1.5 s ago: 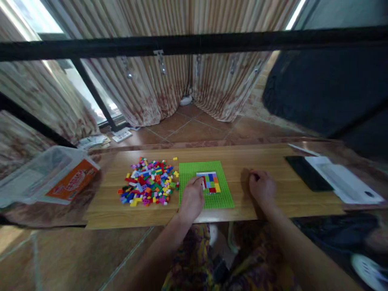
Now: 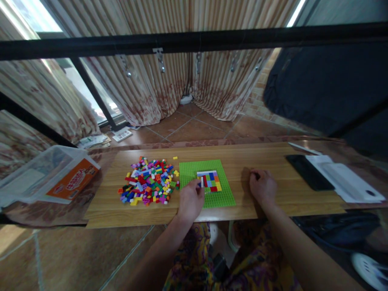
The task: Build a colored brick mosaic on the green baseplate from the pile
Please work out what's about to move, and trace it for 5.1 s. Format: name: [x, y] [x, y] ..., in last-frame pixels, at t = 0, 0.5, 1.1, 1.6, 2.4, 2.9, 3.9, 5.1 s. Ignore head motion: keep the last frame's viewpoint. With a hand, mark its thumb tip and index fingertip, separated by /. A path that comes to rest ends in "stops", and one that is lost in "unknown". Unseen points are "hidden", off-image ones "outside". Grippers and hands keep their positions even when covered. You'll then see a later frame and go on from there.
left hand: [201, 190]/[202, 183] [201, 189]/[204, 178] [201, 187]/[203, 177] [202, 187]/[204, 176] [200, 187]/[203, 177] [201, 188]/[204, 183] [195, 191]/[202, 180] [202, 185]/[196, 177]

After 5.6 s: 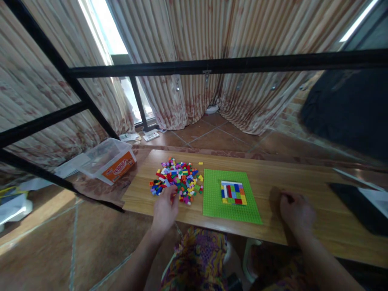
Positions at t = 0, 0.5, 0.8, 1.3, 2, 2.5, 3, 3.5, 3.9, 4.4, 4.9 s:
magenta brick: hidden hidden hidden [166, 176] [175, 180] [177, 182] [180, 183] [175, 182] [175, 181] [179, 178] [180, 207]
left hand: [177, 194]/[178, 190] [169, 189]/[169, 183] [169, 187]/[170, 181] [168, 181]/[169, 177] [172, 182]/[175, 174] [181, 188]/[180, 175] [180, 180]/[180, 181] [183, 182]/[180, 182] [182, 180]/[179, 183] [184, 178]/[182, 179] [186, 180]/[182, 175]

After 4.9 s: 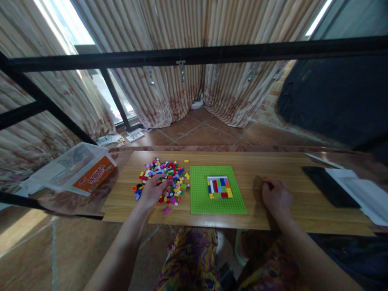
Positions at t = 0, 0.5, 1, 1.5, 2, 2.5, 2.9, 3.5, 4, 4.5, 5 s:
red brick: hidden hidden hidden [183, 186] [198, 186] [202, 190] [204, 188] [207, 190] [207, 188] [210, 187] [210, 187]
left hand: [171, 181]/[168, 176] [171, 181]/[169, 178] [169, 182]/[168, 178] [182, 185]/[184, 185] [203, 183]/[206, 184] [205, 183]/[209, 185] [207, 184]/[210, 185] [211, 193]/[214, 185] [211, 192]/[215, 189] [211, 193]/[211, 179] [210, 192]/[211, 176]

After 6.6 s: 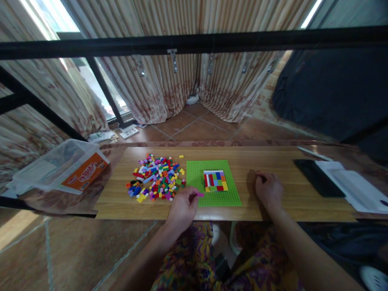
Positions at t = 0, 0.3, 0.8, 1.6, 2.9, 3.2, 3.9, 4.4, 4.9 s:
magenta brick: [200, 195] [206, 189] [205, 185] hidden [207, 176] [209, 176] hidden hidden hidden
left hand: [197, 197]/[202, 196] [203, 190]/[207, 190] [202, 187]/[206, 185] [206, 174]/[211, 174] [208, 178]/[210, 175] [208, 178]/[210, 176] [210, 177]/[213, 178] [207, 176]/[209, 175] [206, 173]/[206, 172]

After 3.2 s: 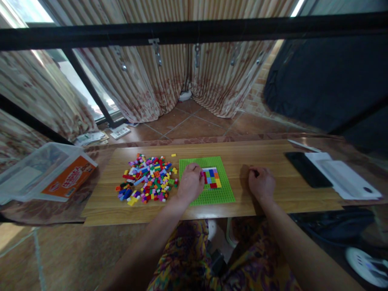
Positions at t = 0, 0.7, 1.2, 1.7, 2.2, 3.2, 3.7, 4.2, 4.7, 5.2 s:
green baseplate with brick mosaic: [206, 180] [206, 180] [206, 180] [206, 180] [206, 180] [206, 180] [205, 180] [218, 187] [203, 186] [201, 186]
left hand: [201, 176]/[204, 174] [203, 175]/[207, 176] [201, 175]/[203, 173] [200, 171]/[199, 170] [200, 172]/[200, 171] [104, 205]/[103, 198] [114, 186]/[116, 183] [117, 186]/[120, 185] stops
right hand: [253, 171]/[250, 169] [253, 171]/[249, 170] [252, 171]/[249, 170] [253, 171]/[250, 169] [252, 171]/[250, 170] [241, 176]/[240, 173] [213, 185]/[201, 172] [214, 190]/[222, 177] [196, 188]/[207, 176] [182, 159]/[179, 158]

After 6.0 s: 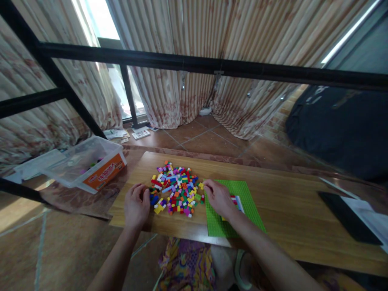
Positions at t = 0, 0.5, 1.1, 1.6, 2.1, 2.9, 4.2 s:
small yellow brick: hidden hidden hidden [235, 185] [224, 197] stops
right hand: [205, 186]/[202, 188] [200, 191]/[195, 188] [203, 188]/[203, 186] [234, 188]/[237, 188] [230, 200]/[224, 199] [230, 200]/[223, 202] [228, 197]/[228, 194]

